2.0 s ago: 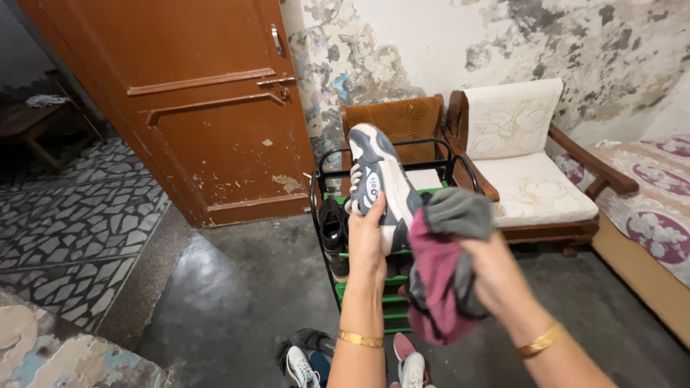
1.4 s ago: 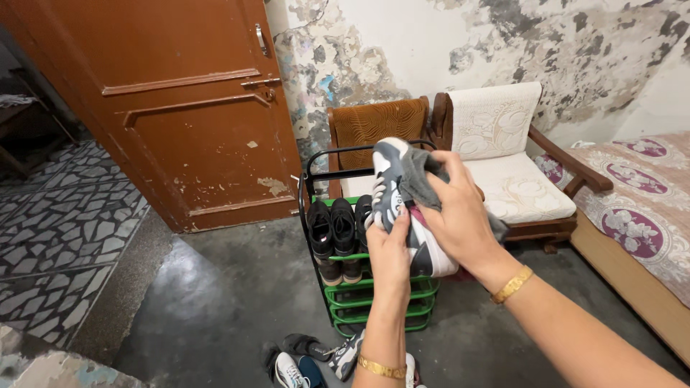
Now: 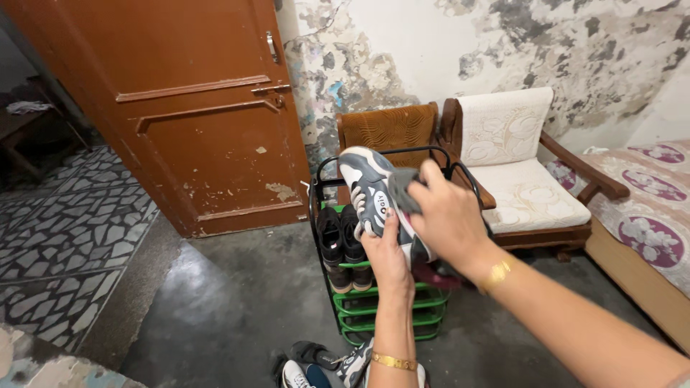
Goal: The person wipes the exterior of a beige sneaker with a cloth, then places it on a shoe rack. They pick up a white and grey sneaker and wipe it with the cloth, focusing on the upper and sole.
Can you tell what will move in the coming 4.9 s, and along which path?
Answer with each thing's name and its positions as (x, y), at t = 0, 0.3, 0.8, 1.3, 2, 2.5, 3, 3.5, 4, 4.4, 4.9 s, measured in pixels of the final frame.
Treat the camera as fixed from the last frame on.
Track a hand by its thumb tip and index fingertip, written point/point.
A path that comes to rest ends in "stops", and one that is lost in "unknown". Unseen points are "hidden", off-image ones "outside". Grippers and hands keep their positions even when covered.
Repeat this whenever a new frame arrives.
white and grey sneaker: (382, 200) (378, 202) (402, 222) (438, 222) (435, 246) (389, 217) (401, 211) (427, 183) (428, 197) (427, 203) (422, 211)
grey and pink cloth: (412, 205) (400, 202) (476, 259) (519, 247) (486, 279) (428, 283) (446, 241) (462, 223) (480, 213) (475, 197) (449, 211)
left hand: (390, 210)/(392, 200) (381, 208)/(384, 198) (373, 210)/(388, 198) (426, 202)/(431, 208) (412, 210)/(439, 211) (339, 200)/(363, 188) (354, 188)/(390, 174) (424, 180)/(410, 167) (423, 189)/(428, 182) (423, 189)/(431, 181) (416, 189)/(423, 179)
right hand: (414, 211)/(414, 196) (410, 210)/(407, 197) (463, 257)/(467, 214) (534, 174)/(504, 170) (431, 210)/(442, 210) (456, 286)/(422, 256) (417, 205)/(415, 190) (462, 152)/(448, 150) (480, 165)/(483, 138) (451, 141)/(465, 117) (429, 177)/(424, 153)

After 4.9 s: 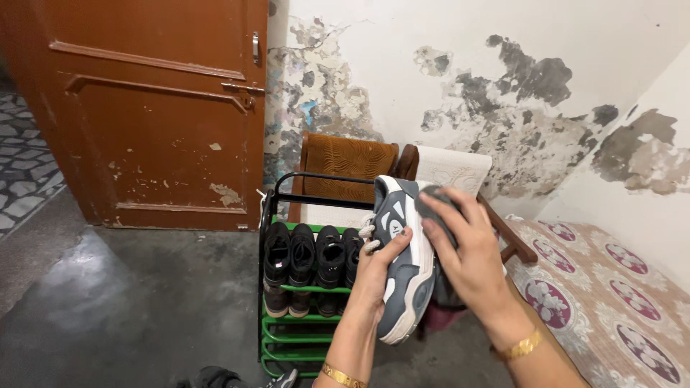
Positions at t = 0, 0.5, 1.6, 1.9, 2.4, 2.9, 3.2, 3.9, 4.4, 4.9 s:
white and grey sneaker: (405, 257) (409, 256) (376, 251) (369, 252) (368, 247) (391, 258) (367, 245) (368, 243) (372, 219) (396, 298)
grey and pink cloth: (440, 264) (453, 269) (426, 296) (461, 227) (426, 270) (462, 246) (439, 248) (451, 282) (387, 300) (403, 223)
left hand: (405, 234)/(410, 225) (407, 238)/(401, 225) (362, 224)/(395, 232) (354, 226)/(386, 221) (356, 225)/(380, 208) (362, 231)/(396, 218) (342, 223)/(378, 212) (358, 228)/(387, 229) (372, 232)/(373, 227) (373, 247)/(377, 232)
right hand: (425, 226)/(425, 202) (434, 209)/(428, 197) (452, 208)/(439, 202) (515, 157)/(489, 158) (432, 245)/(429, 203) (515, 200)/(487, 202) (496, 199)/(480, 200) (442, 240)/(427, 229) (408, 285)/(403, 265) (397, 229)/(398, 210)

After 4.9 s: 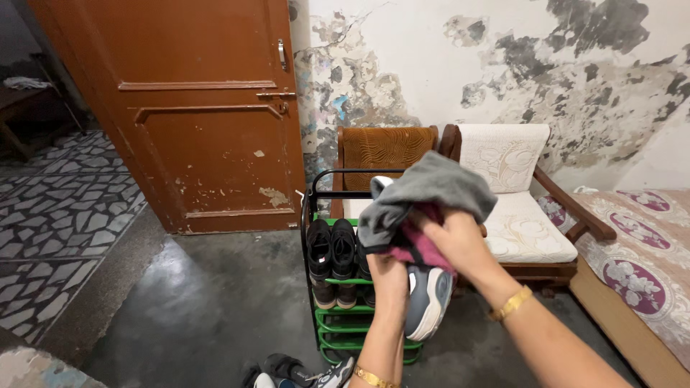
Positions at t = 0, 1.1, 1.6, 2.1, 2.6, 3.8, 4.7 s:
white and grey sneaker: (425, 286) (398, 242) (379, 234) (395, 240) (405, 248) (404, 244) (423, 252)
grey and pink cloth: (423, 210) (483, 236) (460, 250) (460, 256) (467, 257) (447, 277) (456, 210)
left hand: (397, 237)/(400, 222) (387, 222)/(408, 221) (373, 221)/(397, 212) (377, 224)/(406, 214) (390, 222)/(415, 223) (398, 223)/(395, 217) (416, 232)/(413, 225)
right hand: (416, 217)/(417, 197) (513, 225)/(487, 210) (490, 259)/(473, 257) (478, 226)/(461, 223) (510, 201)/(486, 203) (436, 270)/(437, 244) (449, 196)/(448, 172)

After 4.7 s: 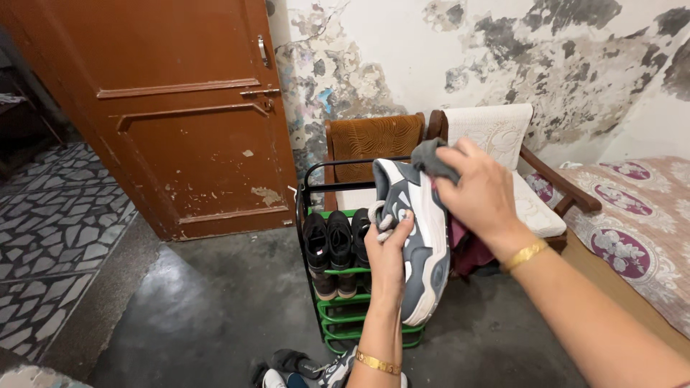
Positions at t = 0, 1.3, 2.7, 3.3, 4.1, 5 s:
white and grey sneaker: (416, 237) (371, 232) (404, 243) (415, 234) (413, 231) (383, 225)
grey and pink cloth: (444, 194) (415, 296) (445, 241) (432, 188) (448, 190) (408, 220)
left hand: (408, 218)/(405, 212) (361, 221)/(359, 217) (396, 224)/(382, 213) (406, 215)/(398, 207) (404, 217)/(392, 202) (372, 209)/(368, 204)
right hand: (437, 180)/(435, 157) (403, 274)/(397, 253) (419, 201)/(424, 187) (417, 181)/(420, 170) (408, 152)/(406, 139) (404, 215)/(405, 200)

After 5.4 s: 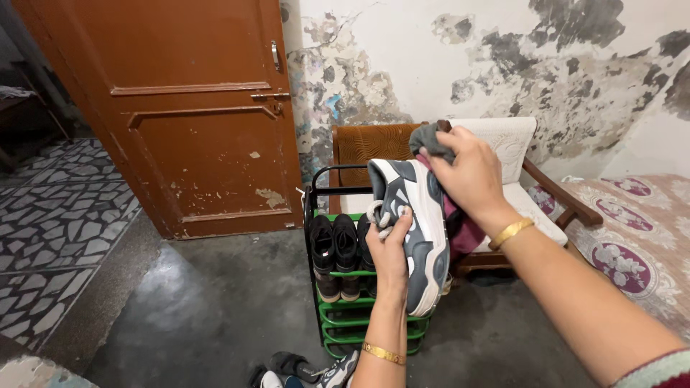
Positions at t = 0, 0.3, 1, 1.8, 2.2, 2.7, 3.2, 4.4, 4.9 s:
white and grey sneaker: (416, 232) (388, 223) (392, 225) (379, 198) (414, 199) (435, 227) (437, 235) (397, 217) (415, 222)
grey and pink cloth: (442, 178) (430, 253) (422, 221) (451, 259) (488, 249) (528, 249) (530, 243) (450, 234) (473, 195)
left hand: (406, 213)/(403, 206) (379, 203)/(374, 201) (380, 207)/(377, 203) (355, 194)/(362, 192) (384, 203)/(372, 195) (397, 242)/(408, 235) (417, 231)/(428, 234) (440, 246)/(448, 250) (446, 236)/(458, 247)
right hand: (421, 153)/(427, 142) (415, 225)/(415, 210) (405, 202)/(402, 187) (426, 234)/(442, 193) (470, 215)/(485, 179) (495, 231)/(493, 182) (500, 233)/(491, 185) (459, 239)/(449, 218) (469, 184)/(466, 166)

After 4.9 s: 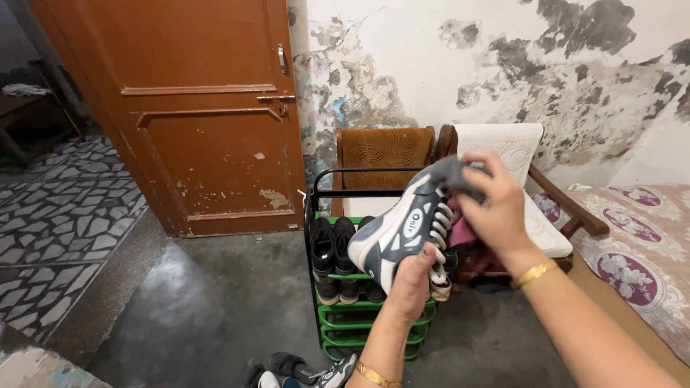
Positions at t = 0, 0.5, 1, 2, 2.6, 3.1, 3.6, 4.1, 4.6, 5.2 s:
white and grey sneaker: (403, 231) (405, 232) (400, 236) (396, 229) (425, 213) (403, 212) (401, 222) (387, 213) (387, 213) (397, 216)
grey and pink cloth: (459, 205) (479, 225) (465, 218) (460, 205) (478, 165) (426, 198) (414, 181) (422, 250) (421, 183) (422, 199)
left hand: (433, 246)/(446, 257) (453, 281)/(442, 261) (452, 276)/(444, 269) (446, 257)/(439, 241) (378, 223)/(413, 210) (359, 211)/(402, 198) (364, 215)/(408, 201) (331, 227)/(372, 205) (331, 219)/(375, 198) (342, 219)/(388, 199)
right hand: (455, 194)/(452, 176) (464, 160)/(469, 153) (443, 176)/(447, 163) (443, 167)/(446, 153) (471, 155)/(477, 140) (429, 213)/(419, 190) (417, 194)/(409, 174) (408, 229)/(416, 218) (396, 138)/(410, 128) (419, 202)/(417, 179)

